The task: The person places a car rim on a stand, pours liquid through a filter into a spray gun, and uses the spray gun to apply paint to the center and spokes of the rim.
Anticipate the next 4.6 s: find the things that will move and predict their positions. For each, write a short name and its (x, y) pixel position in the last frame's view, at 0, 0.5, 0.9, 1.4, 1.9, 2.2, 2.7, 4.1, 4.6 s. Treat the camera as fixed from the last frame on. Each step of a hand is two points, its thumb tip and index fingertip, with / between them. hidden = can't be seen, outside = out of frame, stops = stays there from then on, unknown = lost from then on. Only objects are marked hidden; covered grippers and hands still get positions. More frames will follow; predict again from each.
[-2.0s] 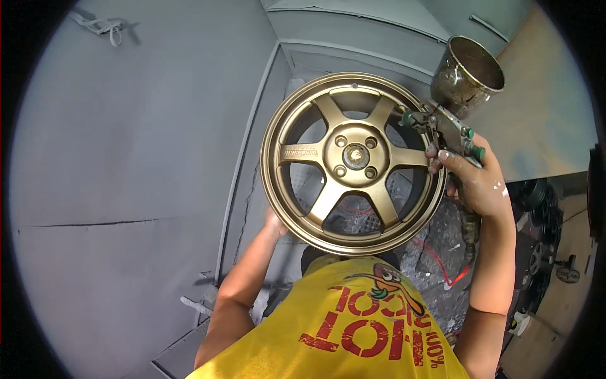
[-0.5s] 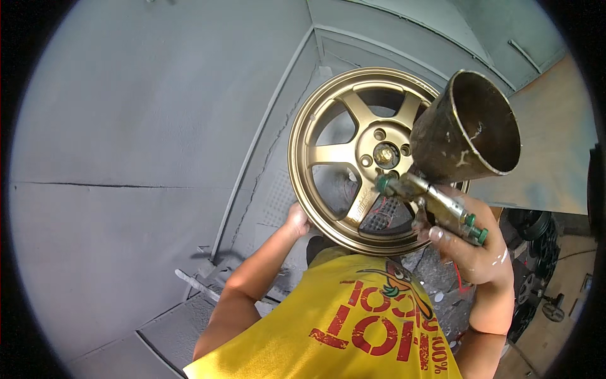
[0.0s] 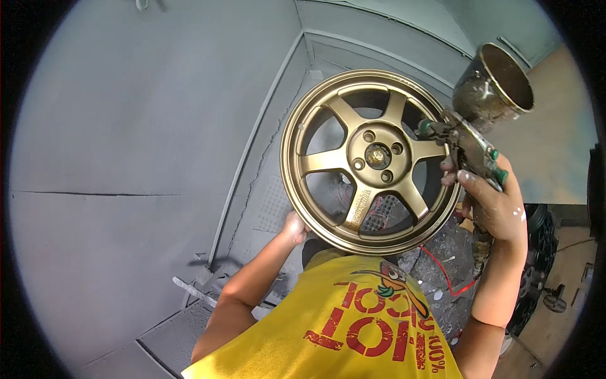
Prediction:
gold six-spoke car rim: (377, 157) (376, 157) (378, 154) (377, 147) (374, 146) (373, 148) (370, 148) (375, 141) (373, 143)
metal spray gun with paint cup: (470, 135) (455, 128) (446, 124) (432, 119) (422, 144) (453, 107) (446, 109) (442, 93) (434, 90)
left hand: (308, 205)/(315, 206) (315, 212)/(320, 213) (332, 221)/(339, 225) (317, 204)/(322, 205) (301, 188)/(306, 191) (297, 185)/(302, 186) (301, 192)/(305, 191) (301, 175)/(307, 177) (301, 176)/(306, 177)
right hand: (463, 174)/(459, 140) (446, 166)/(444, 138) (438, 161)/(437, 131) (429, 157)/(424, 124) (418, 185)/(411, 147) (447, 143)/(439, 116) (437, 141)/(432, 118) (440, 127)/(431, 104) (434, 116)/(428, 98)

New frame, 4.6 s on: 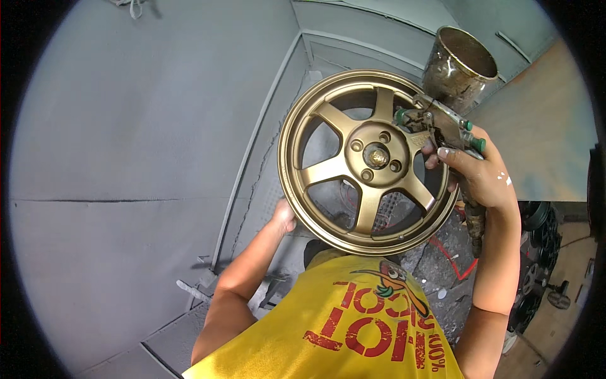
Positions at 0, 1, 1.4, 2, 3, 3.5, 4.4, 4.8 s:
gold six-spoke car rim: (375, 157) (369, 157) (374, 156) (382, 147) (368, 157) (375, 154) (397, 136) (391, 140)
metal spray gun with paint cup: (445, 118) (456, 120) (445, 138) (438, 170) (482, 143) (474, 144) (473, 156) (502, 123)
left hand: (300, 193)/(306, 193) (301, 171)/(309, 171) (315, 210)/(321, 209) (336, 211)/(342, 212) (306, 173)/(312, 172) (322, 205)/(327, 204) (356, 205)/(359, 204) (337, 198)/(341, 197)
right hand: (443, 151)/(437, 126) (453, 149)/(447, 133) (439, 177)/(430, 146) (443, 213)/(424, 178) (476, 169)/(472, 146) (467, 174)/(467, 146) (478, 194)/(462, 156) (497, 157)/(490, 126)

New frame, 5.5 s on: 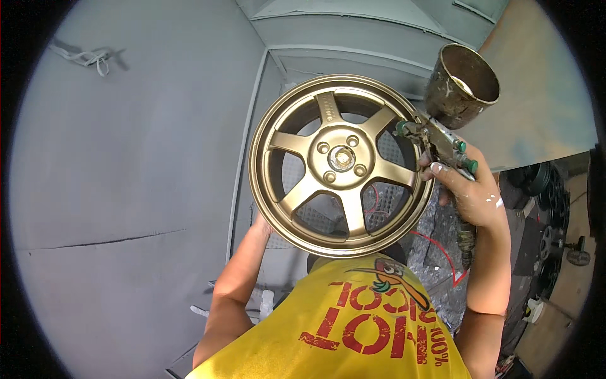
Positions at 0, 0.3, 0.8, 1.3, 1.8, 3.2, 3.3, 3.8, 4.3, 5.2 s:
gold six-spoke car rim: (342, 160) (346, 159) (385, 144) (411, 105) (411, 100) (391, 88) (396, 82) (401, 69) (441, 85) (439, 114)
metal spray gun with paint cup: (441, 135) (443, 138) (471, 118) (503, 67) (510, 82) (584, 180) hidden (583, 180) hidden (593, 202)
left hand: (284, 183)/(288, 182) (293, 196)/(297, 194) (356, 217)/(360, 215) (380, 194)/(384, 192) (375, 186)/(379, 185) (337, 154)/(340, 154) (369, 181)/(372, 179) (421, 195)/(423, 184) (419, 189)/(428, 181) (398, 189)/(407, 192)
right hand: (434, 165)/(429, 136) (434, 170)/(432, 141) (472, 150)/(461, 119) (517, 101)/(499, 69) (525, 119)/(510, 84) (577, 213)/(581, 179) unknown

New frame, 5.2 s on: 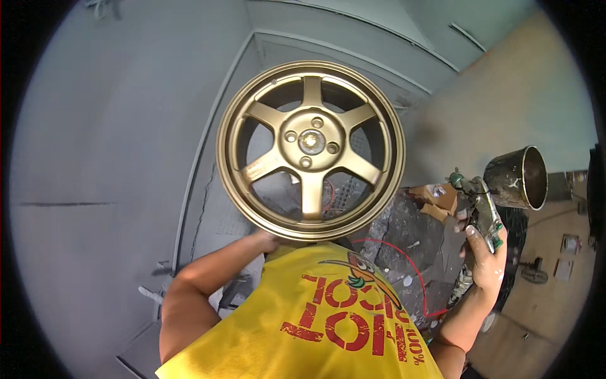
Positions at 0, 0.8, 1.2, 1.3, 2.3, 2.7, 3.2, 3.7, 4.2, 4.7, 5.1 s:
gold six-spoke car rim: (312, 143) (305, 145) (298, 145) (294, 145) (285, 115) (285, 115) (285, 115) (300, 111) (314, 112) (303, 108) (300, 106)
metal spray gun with paint cup: (486, 202) (488, 205) (483, 202) (482, 200) (466, 211) (465, 213) (467, 221) (471, 213) (465, 213) (413, 161) (400, 96)
left hand: (287, 212)/(297, 214) (231, 141)/(242, 140) (228, 145)/(240, 144) (227, 144)/(240, 144) (363, 253)/(366, 250) (331, 249)/(328, 247) (306, 229)/(308, 228) (248, 182)/(254, 178) (363, 237)/(366, 230) (323, 204)/(317, 192) (308, 201)/(306, 188)
right hand: (470, 230)/(475, 201) (472, 228)/(478, 206) (468, 221)/(469, 199) (467, 220)/(469, 196) (466, 230)/(460, 211) (466, 232)/(456, 214) (469, 237)/(456, 219) (470, 232)/(462, 214) (469, 240)/(465, 221) (421, 190)/(403, 172) (396, 120)/(389, 106)

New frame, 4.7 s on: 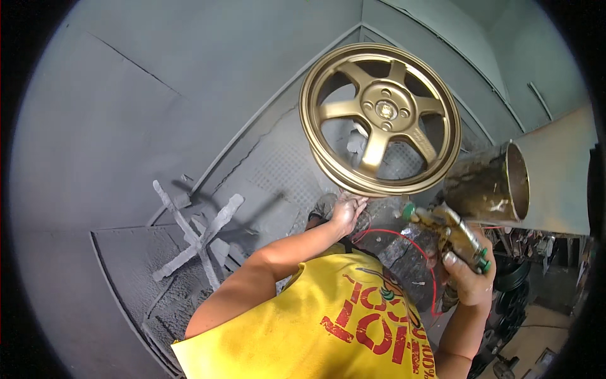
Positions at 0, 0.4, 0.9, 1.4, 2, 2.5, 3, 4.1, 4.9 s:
gold six-spoke car rim: (384, 112) (382, 108) (386, 110) (389, 111) (400, 120) (400, 120) (380, 104) (379, 105) (376, 108)
metal spray gun with paint cup: (458, 225) (481, 155) (485, 253) (481, 289) (460, 296) (462, 303) (439, 310) (461, 286) (426, 281)
left hand: (358, 207)/(359, 192) (347, 197)/(351, 184) (363, 209)/(372, 198) (288, 107)/(292, 108) (315, 236)/(318, 237) (345, 185)/(358, 197) (293, 116)/(307, 116) (306, 153)/(318, 155) (414, 273)/(412, 266)
right hand: (449, 256)/(444, 227) (466, 178)/(466, 157) (465, 278)/(472, 245) (467, 307)/(473, 284) (448, 314)/(454, 285) (452, 317)/(459, 294) (430, 329)/(435, 305) (443, 300)/(453, 279) (406, 293)/(417, 277)

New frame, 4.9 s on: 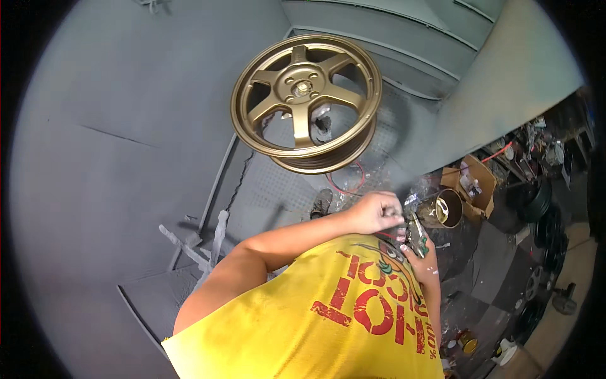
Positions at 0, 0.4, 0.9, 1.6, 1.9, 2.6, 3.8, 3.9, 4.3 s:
gold six-spoke car rim: (302, 93) (302, 93) (302, 93) (300, 92) (301, 92) (305, 92) (309, 101) (312, 106) (313, 105)
metal spray gun with paint cup: (419, 227) (424, 226) (409, 215) (411, 116) (377, 96) (395, 121) (372, 199) (385, 211) (433, 177)
left hand: (400, 222)/(396, 217) (415, 244)/(426, 236) (398, 233)/(410, 222) (285, 174)/(289, 170) (269, 146)/(275, 146) (278, 160)/(285, 156) (304, 190)/(311, 184) (293, 179)/(299, 174) (292, 173)/(299, 172)
right hand: (403, 247)/(408, 228) (404, 243)/(411, 230) (388, 233)/(392, 219) (399, 149)/(412, 123) (360, 131)/(389, 108) (375, 157)/(412, 129) (349, 240)/(389, 206) (364, 243)/(402, 214) (406, 222)/(445, 191)

